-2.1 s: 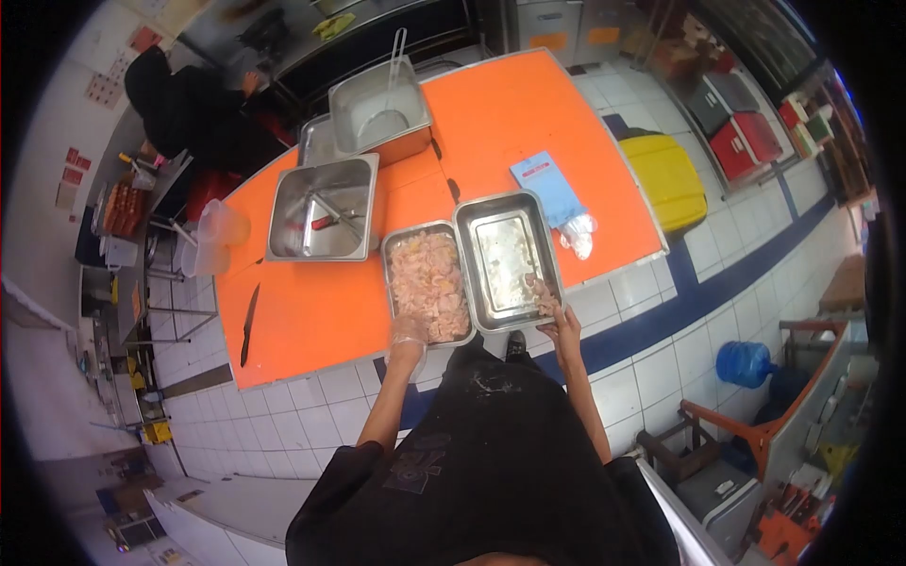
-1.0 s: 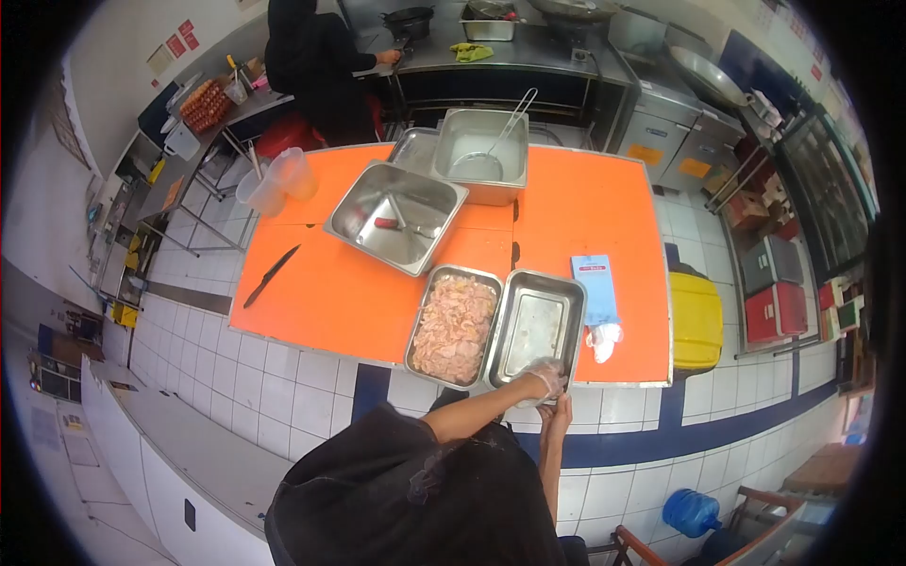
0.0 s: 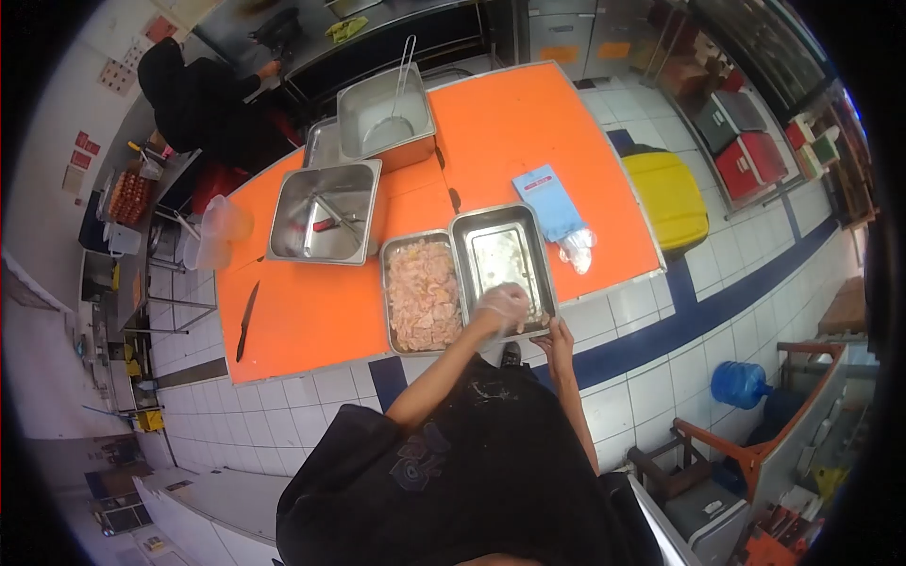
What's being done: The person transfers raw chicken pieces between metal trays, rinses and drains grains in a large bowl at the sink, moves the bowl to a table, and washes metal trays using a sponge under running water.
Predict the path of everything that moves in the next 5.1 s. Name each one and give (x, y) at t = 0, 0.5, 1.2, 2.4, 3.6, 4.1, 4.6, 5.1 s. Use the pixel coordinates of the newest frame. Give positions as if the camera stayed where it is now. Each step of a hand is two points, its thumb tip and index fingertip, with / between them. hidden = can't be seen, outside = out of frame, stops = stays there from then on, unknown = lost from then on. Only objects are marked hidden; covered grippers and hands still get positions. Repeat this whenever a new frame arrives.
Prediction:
handful of raw chicken scraps: (511, 300) (442, 294) hidden hidden hidden hidden hidden hidden
left hand: (527, 307)/(520, 304) (466, 294)/(462, 296) (547, 320)/(540, 317) (513, 291)/(516, 293) (431, 288)/(434, 293) (399, 278)/(398, 279) (402, 311)/(401, 313) (434, 309)/(437, 313)

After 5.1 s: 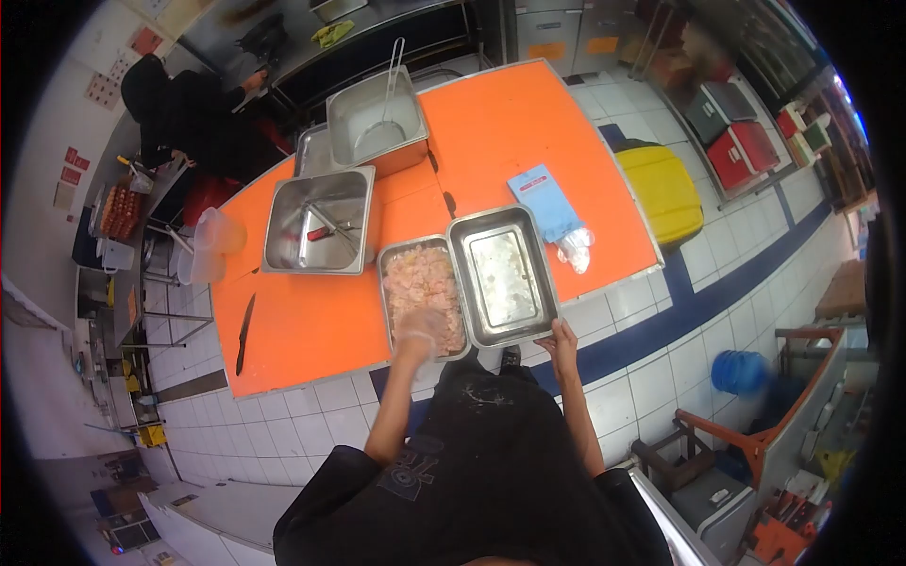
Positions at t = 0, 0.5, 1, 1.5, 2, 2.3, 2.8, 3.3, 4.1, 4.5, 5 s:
clear plastic glove: hidden hidden hidden hidden hidden hidden (414, 310) (431, 329) (315, 194) (309, 152) (309, 152)
left hand: (435, 316)/(438, 320) (440, 327)/(440, 328) (414, 347)/(412, 347) (410, 331)/(410, 336) (437, 302)/(432, 297) (433, 282)/(433, 278) (416, 304)/(415, 298) (410, 333)/(413, 330) (301, 202)/(305, 202) (273, 148)/(268, 148) (429, 391)/(432, 384)
right hand: (556, 319)/(549, 320) (556, 320)/(550, 321) (556, 321)/(550, 324) (557, 318)/(549, 318) (556, 320)/(552, 315) (553, 321)/(553, 316) (423, 333)/(429, 314) (439, 315)/(434, 297) (526, 308)/(525, 294) (569, 330)/(568, 329) (541, 327)/(542, 324)

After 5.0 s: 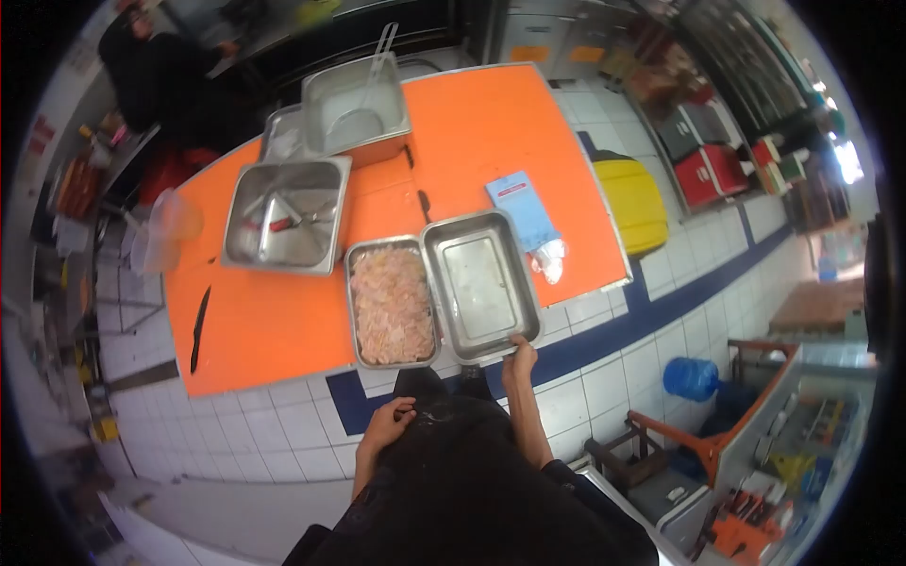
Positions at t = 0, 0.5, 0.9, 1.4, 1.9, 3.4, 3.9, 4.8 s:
empty shallow steel tray: (480, 284) (376, 364) (224, 474) (149, 455) hidden (64, 363) (56, 355) (55, 358)
left hand: (401, 401)/(403, 392) (343, 460)/(343, 456) (226, 506)/(234, 492) (146, 484)/(153, 475) unknown
right hand: (514, 337)/(514, 333) (451, 381)/(452, 361) (236, 456)/(235, 451) (137, 438)/(145, 436) unknown

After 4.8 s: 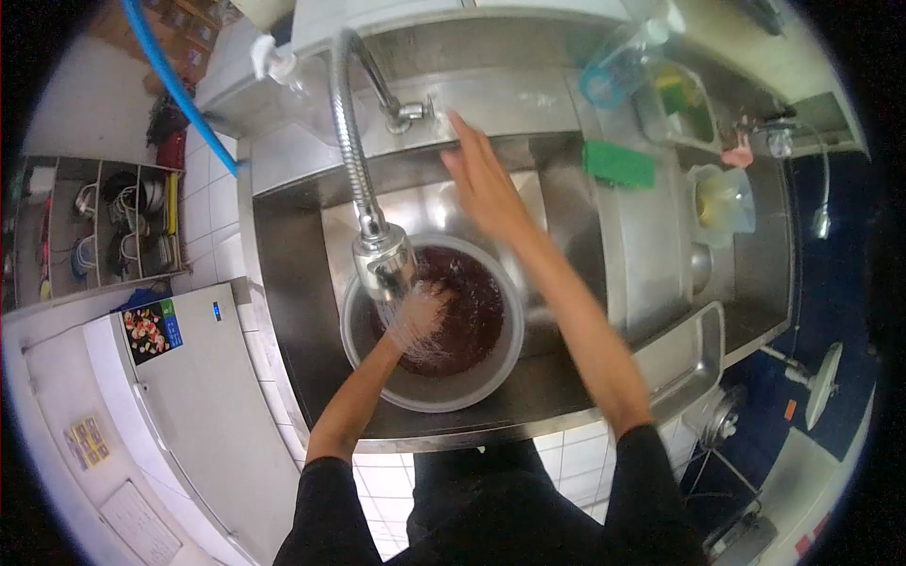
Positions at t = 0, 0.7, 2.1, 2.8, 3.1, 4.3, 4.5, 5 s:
left hand: (441, 310)/(447, 294) (426, 317)/(408, 285) (415, 317)/(398, 305) (416, 308)/(398, 293) (418, 329)/(404, 324) (424, 324)/(418, 319) (428, 299)/(420, 292) (413, 321)/(398, 312)
right hand: (458, 159)/(464, 122) (457, 300)/(460, 290) (453, 315)/(466, 310) (459, 301)/(477, 283) (453, 312)/(474, 317) (430, 311)/(446, 309) (435, 297)/(446, 283) (455, 314)/(481, 309)

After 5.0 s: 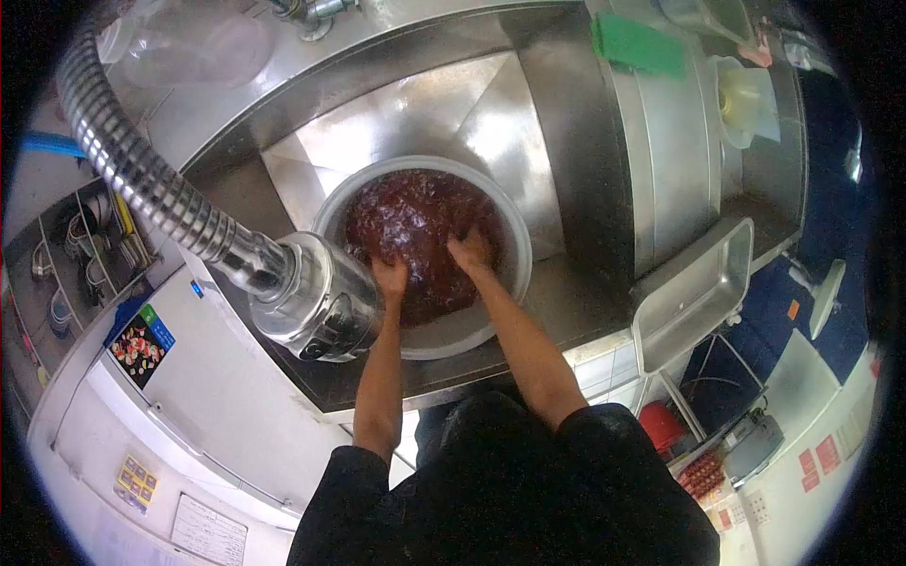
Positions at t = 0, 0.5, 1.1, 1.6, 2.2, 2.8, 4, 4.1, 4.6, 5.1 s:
left hand: (398, 251)/(379, 244) (419, 238)/(408, 235) (407, 254)/(382, 243) (414, 234)/(401, 224) (403, 250)/(387, 243) (405, 222)/(389, 210) (407, 225)/(395, 215) (403, 222)/(386, 201) (405, 252)/(388, 246) (386, 231)/(379, 226)
right hand: (445, 235)/(473, 221) (428, 232)/(442, 223) (442, 240)/(459, 221) (425, 231)/(438, 215) (440, 243)/(463, 224) (424, 220)/(426, 203) (429, 227)/(441, 200) (427, 219)/(444, 188) (448, 248)/(464, 239) (445, 223)/(459, 207)

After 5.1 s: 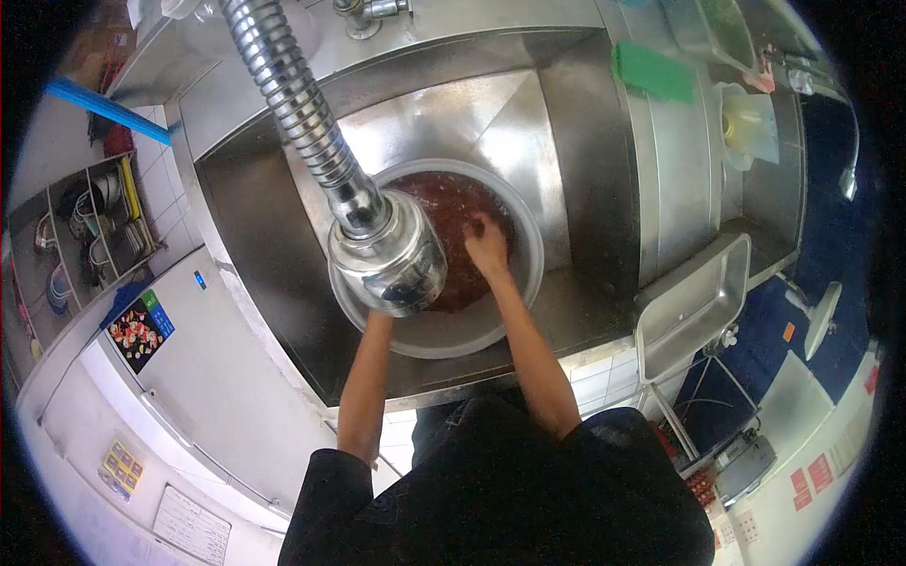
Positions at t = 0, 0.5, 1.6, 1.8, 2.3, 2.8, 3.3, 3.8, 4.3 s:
large grey bowl of red grains: (447, 259) (447, 259) (447, 259) (447, 259) (447, 259) (447, 259) (428, 258) (439, 234) (424, 225)
left hand: (405, 230)/(398, 225) (409, 207)/(391, 210) (410, 240)/(409, 238) (415, 242)/(413, 237) (403, 279)/(402, 266) (344, 324)/(329, 320) (353, 325)/(322, 307) (356, 304)/(315, 275) (345, 291)/(314, 267)
right hand: (462, 226)/(475, 213) (454, 206)/(464, 207) (455, 253)/(452, 240) (456, 252)/(455, 238) (455, 272)/(453, 256) (531, 292)/(543, 278) (524, 288)/(530, 274) (538, 246)/(549, 233) (519, 212)/(533, 202)

